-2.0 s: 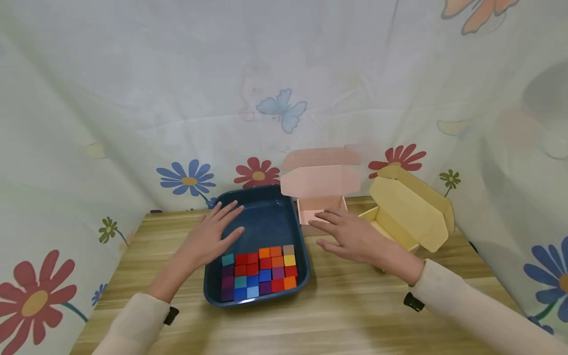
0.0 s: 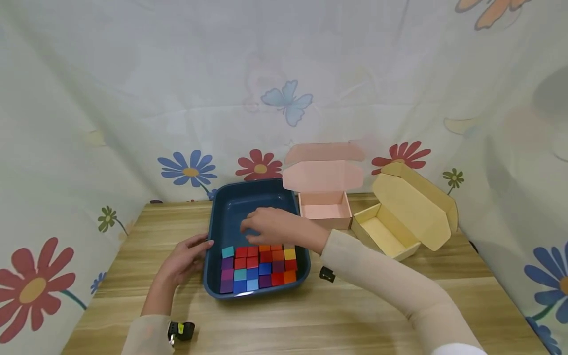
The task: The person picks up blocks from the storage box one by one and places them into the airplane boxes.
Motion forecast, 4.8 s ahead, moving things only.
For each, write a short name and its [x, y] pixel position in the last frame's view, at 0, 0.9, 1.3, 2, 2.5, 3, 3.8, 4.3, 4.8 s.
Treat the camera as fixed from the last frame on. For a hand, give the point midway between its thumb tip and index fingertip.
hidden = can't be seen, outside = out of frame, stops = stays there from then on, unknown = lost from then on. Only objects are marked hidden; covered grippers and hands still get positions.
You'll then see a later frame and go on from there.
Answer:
teal block: [227, 252] [227, 252] [225, 252] [226, 249] [227, 241] [238, 224] [269, 212] [298, 211] [333, 214]
right hand: [241, 237] [218, 242] [218, 249] [221, 252] [222, 245] [233, 230] [261, 217] [289, 214] [325, 215]

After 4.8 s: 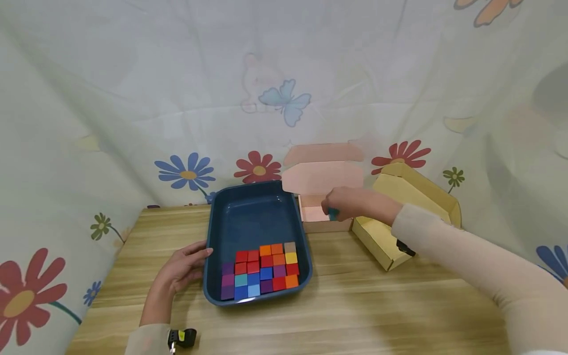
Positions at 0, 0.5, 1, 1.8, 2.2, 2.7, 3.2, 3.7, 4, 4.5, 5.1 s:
teal block: [333, 214] [364, 215] [371, 227] [374, 236] stops
right hand: [325, 215] [356, 217] [365, 228] [364, 239] [351, 213] [335, 199] [306, 206] [265, 213] [245, 223] [231, 237] [230, 257]

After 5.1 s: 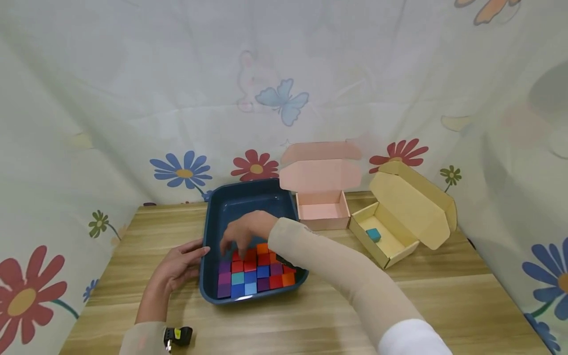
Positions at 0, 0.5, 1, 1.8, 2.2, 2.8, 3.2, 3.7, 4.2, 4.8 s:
red block: [237, 255] [236, 255] [236, 250] [249, 229] [260, 223] [288, 216] [317, 211] [350, 213] [369, 219] [372, 224]
right hand: [227, 257] [233, 260] [232, 253] [246, 233] [256, 227] [282, 219] [310, 216] [344, 216] [363, 222] [363, 224]

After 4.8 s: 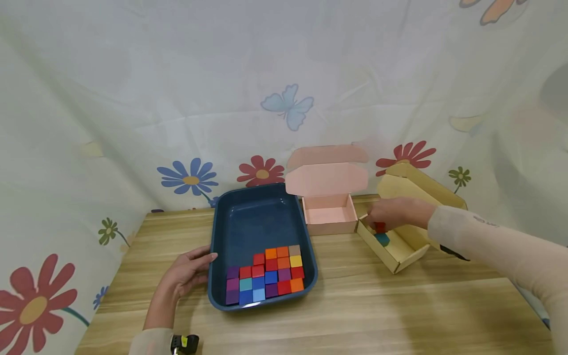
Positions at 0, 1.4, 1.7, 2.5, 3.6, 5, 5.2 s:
red block: [380, 228] [384, 244] stops
red block: [258, 259] [258, 259] [258, 259] [258, 259] [258, 259] [257, 245] [261, 240]

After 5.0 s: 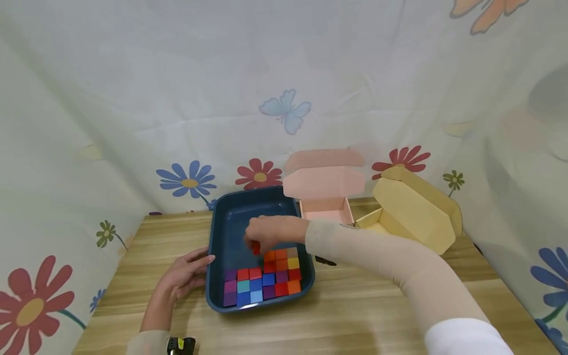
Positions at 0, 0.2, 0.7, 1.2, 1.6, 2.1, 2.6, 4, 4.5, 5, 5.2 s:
red block: [255, 247] [259, 242] [278, 228] [314, 216] [337, 215] [354, 218] [368, 219] [376, 241] stops
right hand: [251, 252] [254, 246] [273, 231] [307, 218] [330, 217] [347, 221] [360, 223] [368, 241] unknown

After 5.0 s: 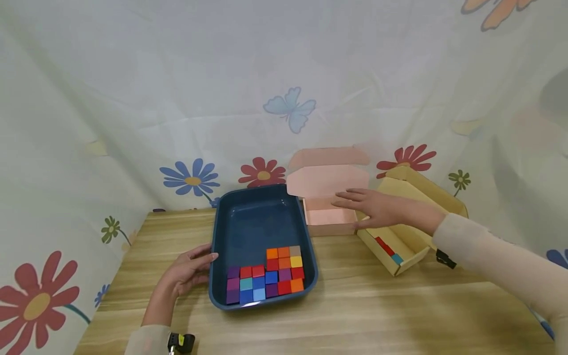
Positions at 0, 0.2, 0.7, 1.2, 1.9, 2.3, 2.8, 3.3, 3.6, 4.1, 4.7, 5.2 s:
dark purple block: [233, 272] [233, 272] [233, 272] [233, 272] [233, 272] [233, 273] [233, 272] [244, 258] [254, 247] [271, 238] [291, 230] [319, 223]
right hand: [335, 214] [325, 215] [284, 229] [250, 257] [229, 270] [227, 276] [229, 278] [239, 262] [249, 250] [266, 241] [284, 232] [310, 225]

